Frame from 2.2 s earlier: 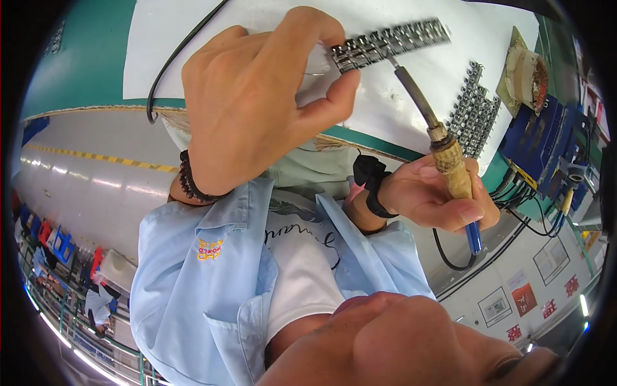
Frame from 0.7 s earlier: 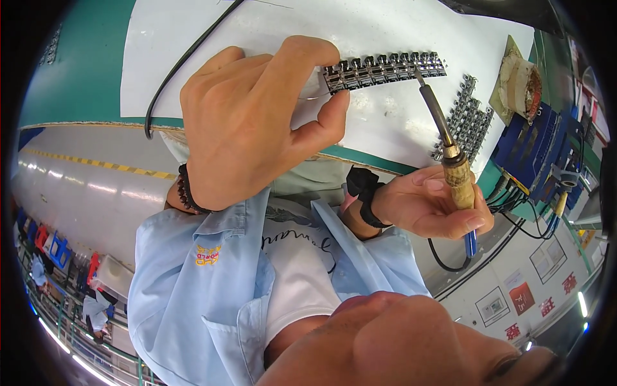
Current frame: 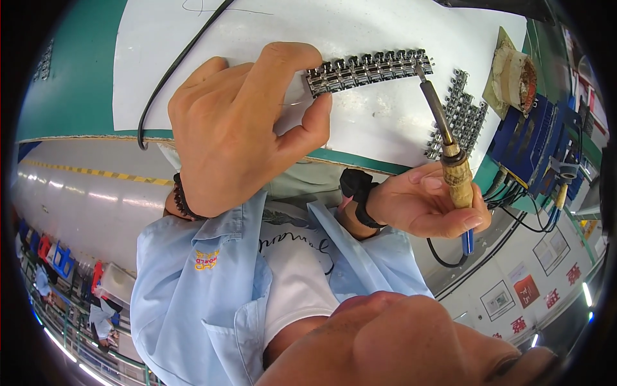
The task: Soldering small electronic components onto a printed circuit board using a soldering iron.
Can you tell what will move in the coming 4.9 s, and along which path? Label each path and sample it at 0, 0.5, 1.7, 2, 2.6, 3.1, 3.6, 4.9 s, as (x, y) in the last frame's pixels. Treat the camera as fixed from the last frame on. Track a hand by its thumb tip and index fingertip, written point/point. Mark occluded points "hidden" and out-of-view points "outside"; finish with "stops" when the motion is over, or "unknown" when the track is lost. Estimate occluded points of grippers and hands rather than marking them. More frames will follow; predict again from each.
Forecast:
soldering iron with blue and tan handle: (456, 169) (462, 170) (468, 175) (472, 177) (475, 164) (463, 148) (450, 153) (429, 121)
thin solder wire: (292, 103) (294, 100) (288, 101) (289, 102) hidden hidden (97, 129) (268, 75)
circuit board strip with metal components: (369, 70) (370, 69) (371, 71) (371, 72) (382, 85) (73, 31) hidden hidden
circuit board strip with metal components: (448, 109) (448, 109) (448, 109) (448, 109) (448, 109) (448, 109) (448, 109) (393, 96)
circuit board strip with metal components: hidden hidden hidden hidden hidden hidden (461, 125) (392, 102)
left hand: (304, 98)/(317, 63) (302, 98)/(314, 63) (299, 96)/(312, 63) (299, 96)/(315, 62) (324, 113)/(328, 88) (70, 76)/(60, 81) (87, 117)/(115, 85) (251, 80)/(239, 93)
right hand: (478, 228)/(466, 196) (481, 232)/(468, 197) (479, 239)/(481, 202) (482, 235)/(475, 201) (484, 226)/(479, 188) (477, 210)/(471, 169) (457, 223)/(467, 188) (362, 141)/(386, 152)

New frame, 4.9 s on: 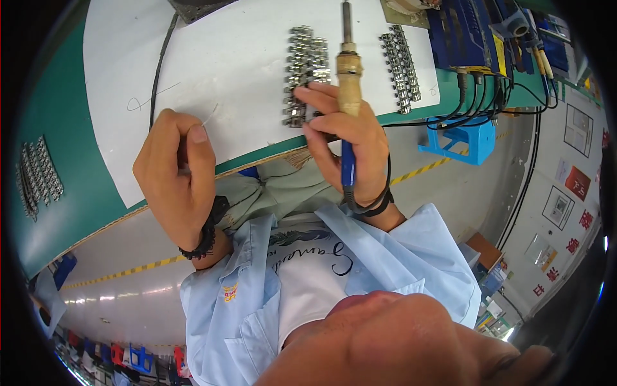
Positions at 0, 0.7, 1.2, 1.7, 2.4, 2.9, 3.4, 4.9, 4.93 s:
soldering iron with blue and tan handle: (349, 73) (421, 82) (365, 69) (413, 74) (411, 59) (369, 49) (371, 49) (382, 103) (377, 102)
thin solder wire: (206, 119) (226, 135) (226, 138) hidden hidden hidden (227, 139) (306, 161) (306, 161)
circuit board strip with metal components: (297, 75) (283, 81) (283, 81) (285, 80) (281, 79) (274, 76) (263, 86) stops
circuit board strip with metal components: (317, 79) (308, 91) (307, 91) (314, 81) (314, 81) (314, 78) (314, 78) (320, 77) (320, 77)
circuit board strip with metal components: (395, 73) (379, 71) (348, 80) (358, 77) (354, 76) (362, 76) stops
circuit board strip with metal components: (408, 63) (408, 63) (408, 63) (408, 63) (380, 71) stops
left hand: (197, 128)/(195, 141) (208, 141)/(208, 146) (230, 144)/(218, 142) (295, 138)/(289, 100) (297, 142)/(287, 98) (272, 119)/(268, 91) (234, 141)/(227, 128) (299, 172)/(294, 169) (297, 173)/(293, 169)
right hand: (311, 124)/(325, 120) (375, 111)/(394, 116) (304, 138)/(336, 119) (347, 120)/(380, 113) (336, 112)/(378, 99) (306, 124)/(340, 100) (305, 121)/(342, 97) (341, 162)/(348, 152) (341, 163)/(346, 154)

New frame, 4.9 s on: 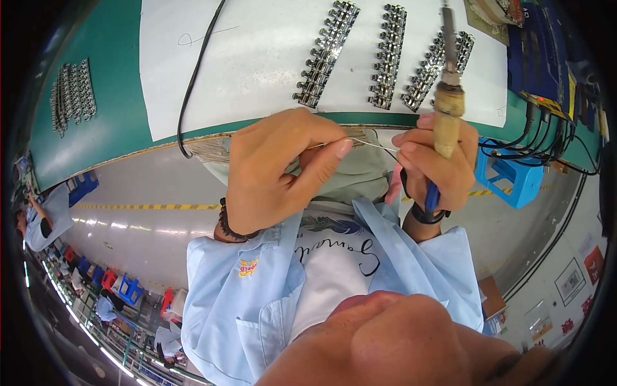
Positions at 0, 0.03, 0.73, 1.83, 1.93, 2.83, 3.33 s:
soldering iron with blue and tan handle: (449, 103) (444, 101) (412, 110) (539, 95) (523, 84) (440, 75) (422, 60)
thin solder wire: (355, 140) (355, 140) (371, 159) (287, 43) (299, 27) (277, 63) (279, 62)
left hand: (344, 148)/(340, 143) (342, 149)/(339, 143) (356, 163)/(352, 160) (266, 47)/(251, 54) (272, 33)/(254, 42) (265, 68)/(231, 100) (273, 66)/(242, 94)
right hand: (391, 153)/(402, 144) (390, 154)/(399, 145) (385, 156)/(383, 145) (529, 151)/(541, 118) (520, 152)/(542, 114) (477, 144)/(492, 93) (450, 121)/(458, 74)

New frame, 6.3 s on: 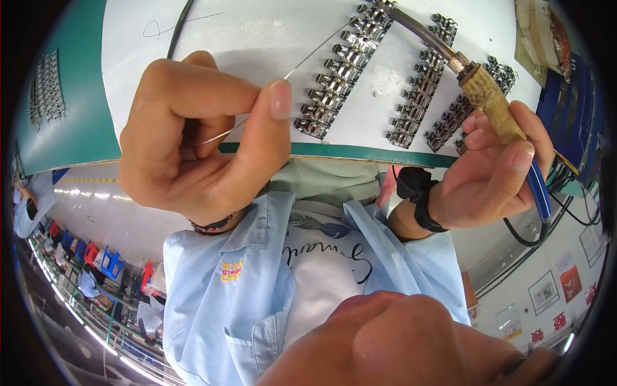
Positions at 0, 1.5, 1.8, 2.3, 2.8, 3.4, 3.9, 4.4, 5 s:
soldering iron with blue and tan handle: (481, 89) (482, 110) (474, 98) (499, 104) (498, 90) (479, 101) (478, 117) (472, 105) (467, 107)
thin solder wire: (289, 74) (285, 73) (290, 72) (324, 60) (315, 67) (305, 75) (305, 82) (294, 74) (303, 70)
left hand: (286, 78)/(244, 114) (287, 72)/(244, 108) (290, 70)/(247, 106) (322, 65)/(280, 94) unknown
right hand: (536, 158)/(519, 97) (525, 197)/(522, 124) (520, 182)/(516, 117) (541, 181)/(533, 122) (550, 163)/(534, 103) (530, 164)/(517, 110) (527, 189)/(519, 127) (526, 180)/(514, 117) (519, 178)/(509, 119)

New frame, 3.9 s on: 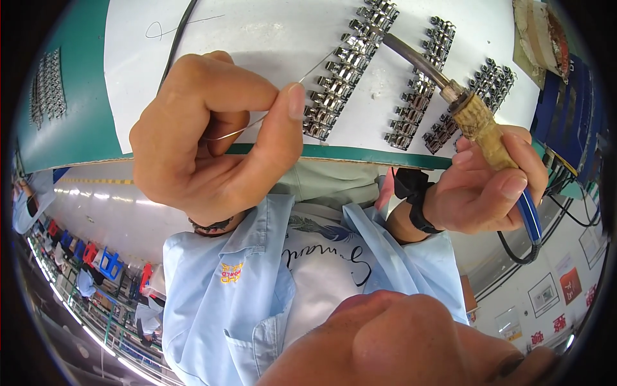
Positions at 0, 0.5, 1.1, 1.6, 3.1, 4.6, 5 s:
soldering iron with blue and tan handle: (472, 117) (466, 105) (460, 106) (475, 112) (469, 87) (469, 87) (472, 92)
thin solder wire: (299, 82) (289, 74) (298, 71) (297, 70) (300, 41) (291, 65) (295, 70)
left hand: (302, 87)/(259, 112) (290, 77)/(250, 104) (293, 75)/(265, 92) (296, 75)/(259, 93) (292, 48)/(264, 60) (298, 50)/(276, 59) (305, 56)/(282, 62)
right hand: (522, 187)/(514, 126) (521, 177)/(509, 116) (513, 176)/(503, 118) (529, 185)/(515, 122) (521, 154)/(509, 94) (528, 154)/(509, 95) (530, 157)/(514, 100)

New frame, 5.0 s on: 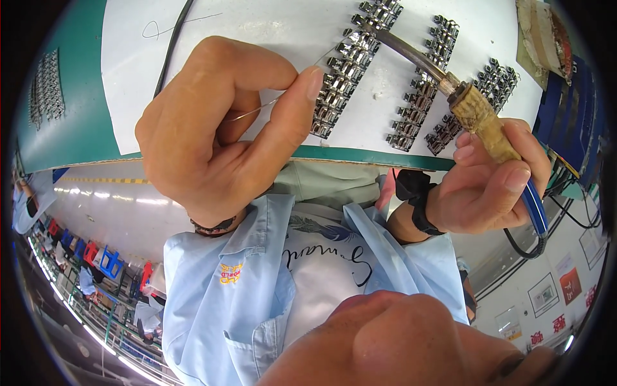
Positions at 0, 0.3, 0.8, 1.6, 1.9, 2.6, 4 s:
soldering iron with blue and tan handle: (471, 108) (467, 101) (481, 131) (456, 107) (457, 106) (461, 111) (453, 162)
thin solder wire: (294, 88) (288, 85) (280, 94) (280, 89) (280, 88) (281, 94) (283, 124)
left hand: (304, 72)/(281, 81) (306, 66)/(280, 76) (302, 68)/(281, 78) (306, 63)/(284, 70) (300, 64)/(278, 74) (304, 67)/(284, 77) (304, 101)/(286, 112)
right hand: (525, 177)/(513, 116) (525, 166)/(511, 109) (528, 196)/(518, 130) (512, 176)/(498, 111) (514, 178)/(502, 114) (519, 177)/(504, 114) (493, 244)/(487, 176)

